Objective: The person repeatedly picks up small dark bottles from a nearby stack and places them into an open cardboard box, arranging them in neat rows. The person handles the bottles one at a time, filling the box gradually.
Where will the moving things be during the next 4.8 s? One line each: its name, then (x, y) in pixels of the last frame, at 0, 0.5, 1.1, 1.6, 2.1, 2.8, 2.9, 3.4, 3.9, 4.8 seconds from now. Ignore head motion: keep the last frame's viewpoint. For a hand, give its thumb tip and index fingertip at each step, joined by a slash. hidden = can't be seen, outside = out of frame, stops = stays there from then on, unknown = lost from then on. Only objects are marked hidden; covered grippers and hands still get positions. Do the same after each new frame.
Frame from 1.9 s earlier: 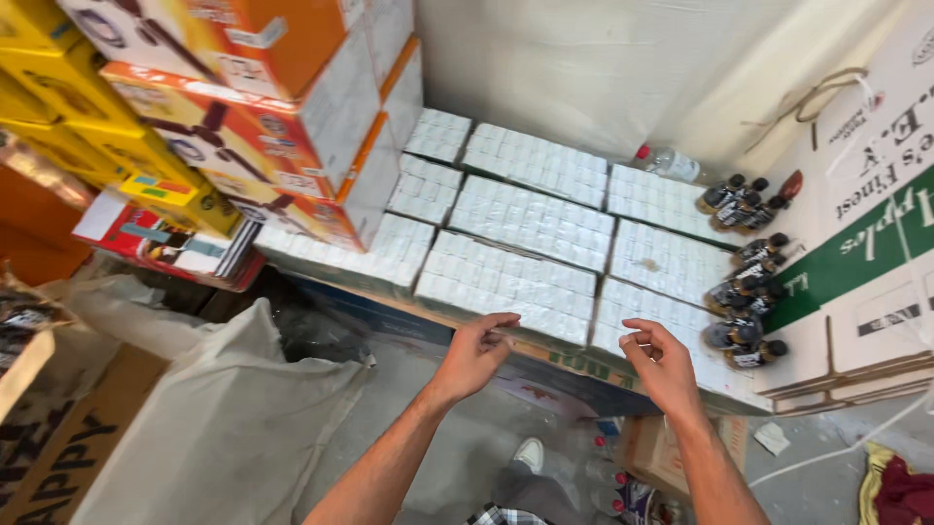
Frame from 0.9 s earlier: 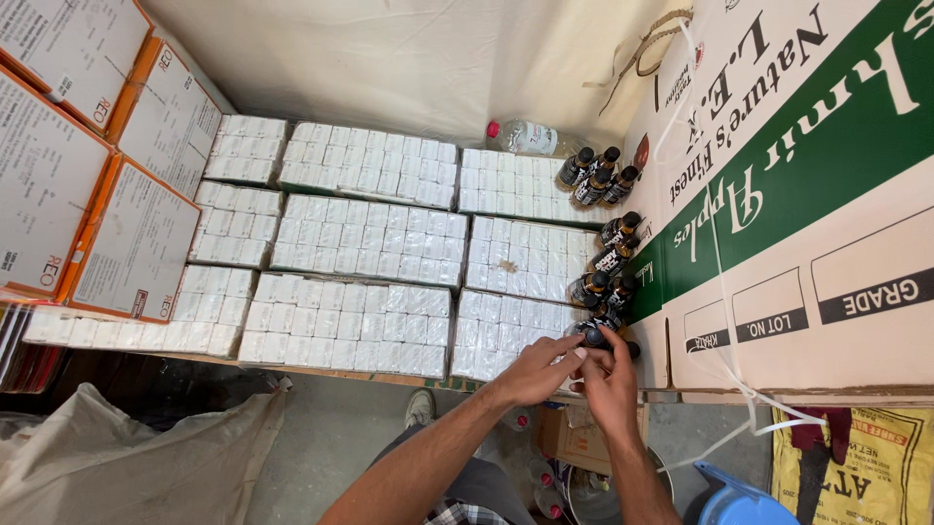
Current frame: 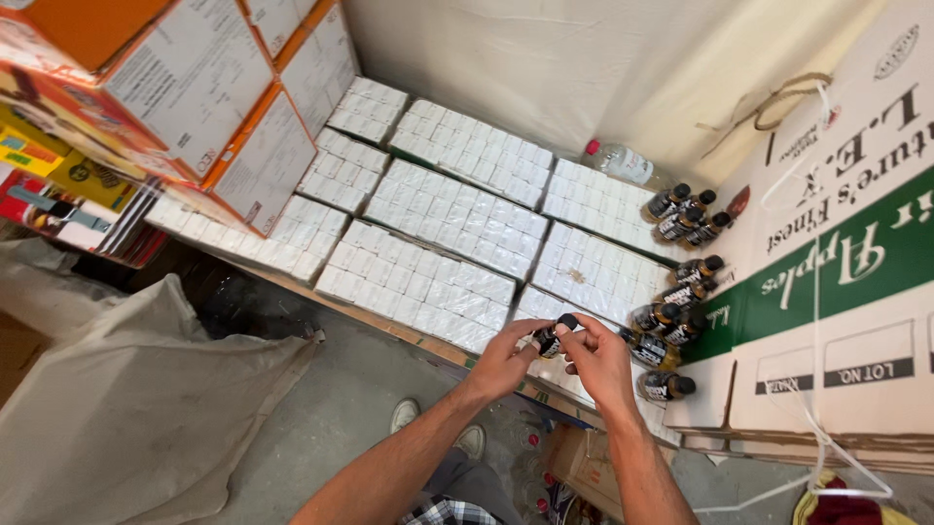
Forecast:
small dark Appy Fizz bottle: (552, 338) (361, 335) outside outside outside outside outside outside outside outside
left hand: (535, 340)/(551, 316) (340, 358)/(334, 314) outside outside outside outside outside outside outside (179, 374)/(206, 343)
right hand: (558, 328)/(562, 319) (352, 304)/(353, 297) outside outside outside outside outside outside outside (289, 383)/(296, 352)

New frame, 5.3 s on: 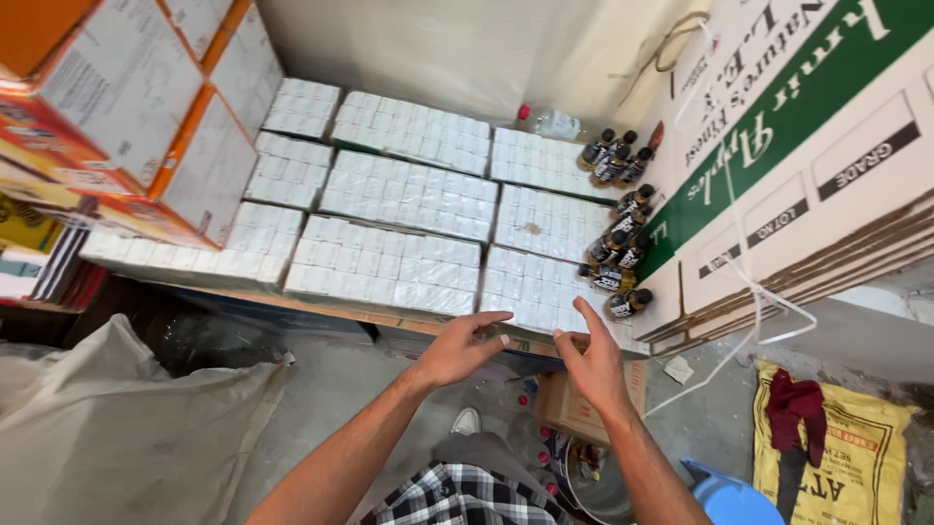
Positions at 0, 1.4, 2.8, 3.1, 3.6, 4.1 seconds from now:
small dark Appy Fizz bottle: (628, 303) (501, 312) outside outside outside outside
left hand: (505, 338)/(511, 314) (500, 335)/(495, 300) outside outside outside outside
right hand: (558, 332)/(578, 299) (510, 293)/(513, 279) outside outside outside outside

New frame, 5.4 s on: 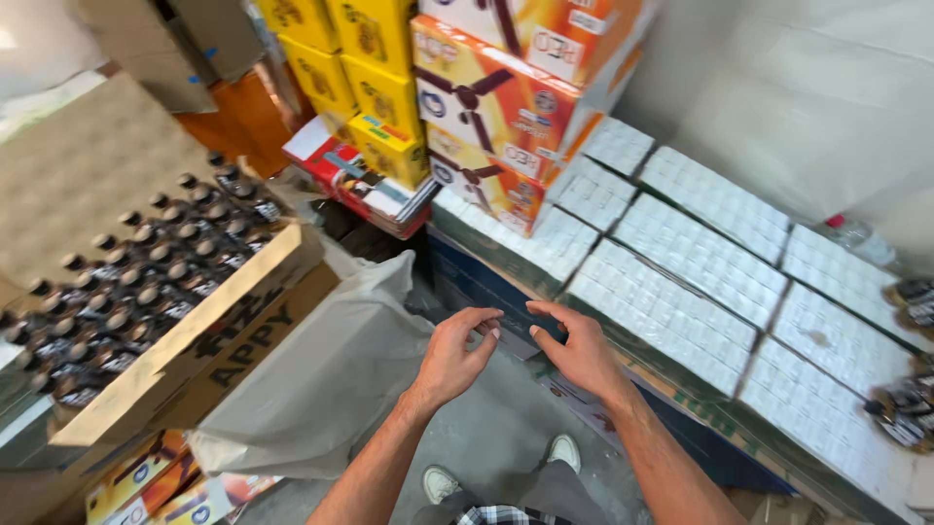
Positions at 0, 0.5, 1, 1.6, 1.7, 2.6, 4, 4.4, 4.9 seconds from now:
small dark Appy Fizz bottle: (897, 423) (897, 423) (887, 419) (872, 426) (875, 423) (646, 293) (259, 210) stops
left hand: (494, 334)/(502, 314) (776, 344)/(784, 331) (874, 421)/(862, 399) (866, 407)/(855, 401) (853, 406)/(852, 396) (667, 299)/(659, 267) (237, 237)/(221, 197) (251, 231)/(227, 201) (253, 230)/(231, 206)
right hand: (532, 330)/(524, 305) (807, 361)/(802, 334) (923, 421)/(920, 405) (878, 418)/(880, 403) (884, 414)/(884, 404) (684, 265)/(665, 257) (246, 195)/(239, 177) (255, 208)/(240, 195) (254, 209)/(244, 196)

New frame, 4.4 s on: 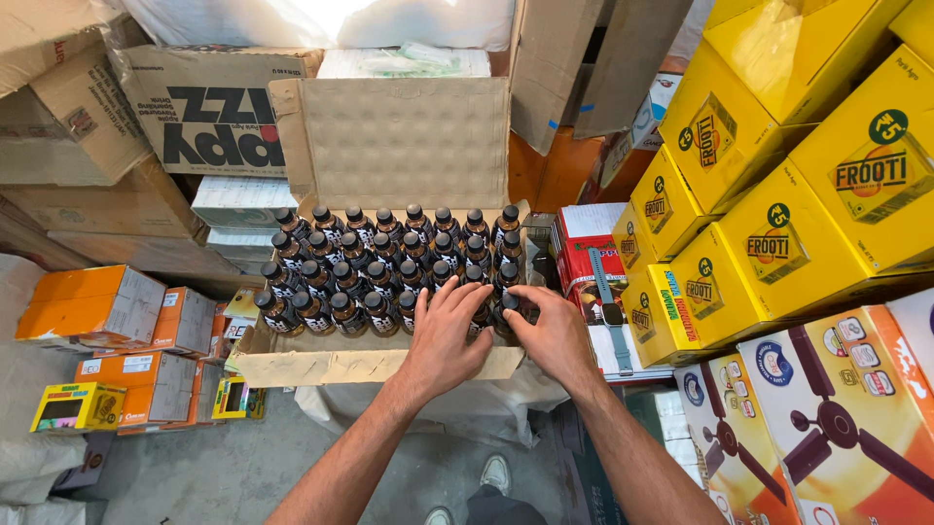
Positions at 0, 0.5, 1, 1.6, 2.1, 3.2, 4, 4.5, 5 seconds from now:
small dark Appy Fizz bottle: outside outside outside outside outside outside outside outside (555, 410)
left hand: (487, 335)/(493, 289) (489, 332)/(492, 292) (481, 328)/(489, 291) (557, 480)/(574, 455) outside outside outside outside (524, 397)/(565, 375)
right hand: (509, 313)/(507, 288) (506, 310)/(509, 288) (543, 306)/(544, 293) (620, 512)/(629, 491) outside outside outside outside (560, 406)/(586, 379)

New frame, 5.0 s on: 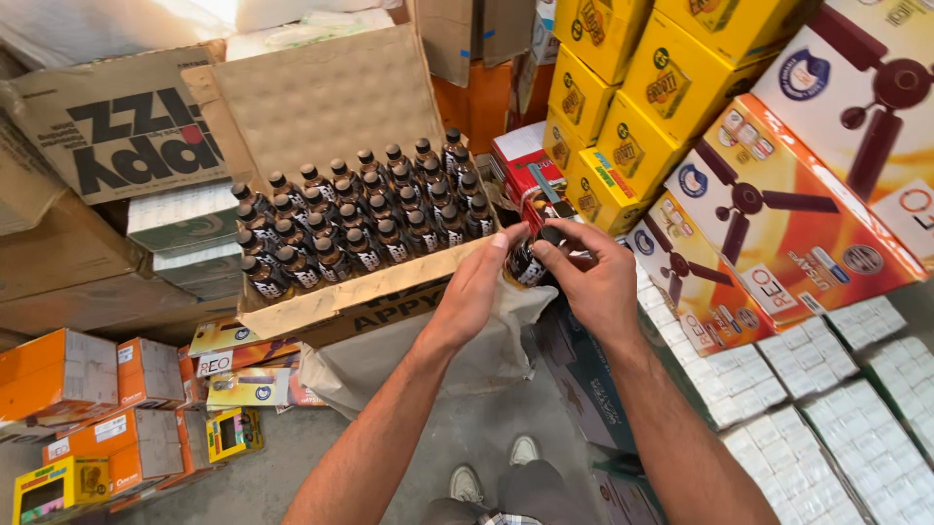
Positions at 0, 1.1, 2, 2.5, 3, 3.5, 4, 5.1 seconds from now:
small dark Appy Fizz bottle: (531, 257) (487, 217) (477, 231) stops
left hand: (503, 238)/(531, 224) (466, 188)/(475, 237) (446, 179)/(451, 179) (451, 175)/(453, 173) (448, 174)/(453, 173) (442, 178)/(445, 175) (439, 180)/(443, 179) (629, 312)/(643, 312)
right hand: (534, 244)/(548, 220) (469, 220)/(466, 212) (454, 164)/(455, 147) (451, 160)/(451, 148) (454, 123)/(451, 111) (434, 135)/(432, 136) (436, 131)/(437, 128) (706, 342)/(708, 315)

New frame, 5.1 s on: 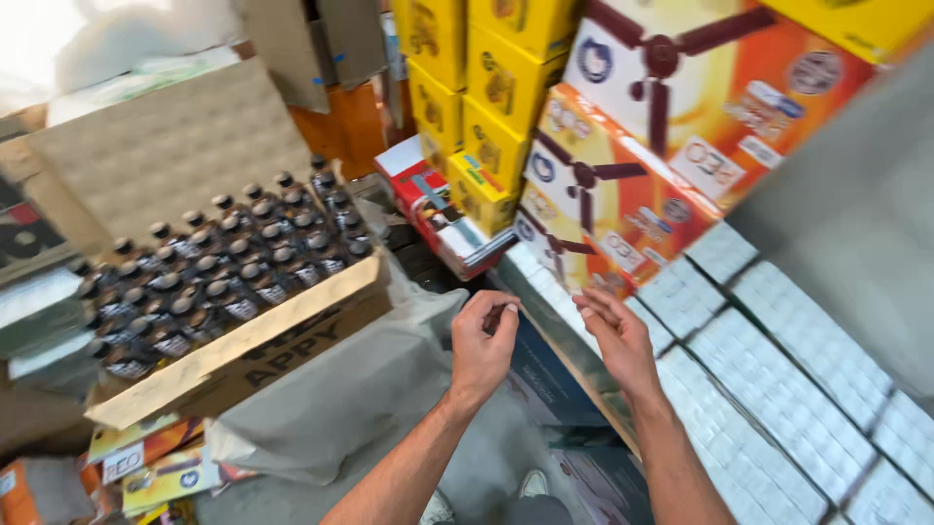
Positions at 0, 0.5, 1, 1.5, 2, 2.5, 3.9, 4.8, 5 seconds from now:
small dark Appy Fizz bottle: hidden outside outside outside outside (876, 478) (267, 233) (279, 241) (286, 247)
left hand: (507, 304)/(519, 300) (846, 456)/(845, 436) outside outside outside (801, 447)/(803, 452) (279, 244)/(286, 240) (286, 246)/(305, 265) (293, 258)/(309, 279)
right hand: (584, 313)/(582, 287) (912, 516)/(908, 489) outside outside outside (834, 433)/(800, 421) (297, 243)/(290, 223) (307, 268)/(310, 259) (312, 269)/(313, 258)

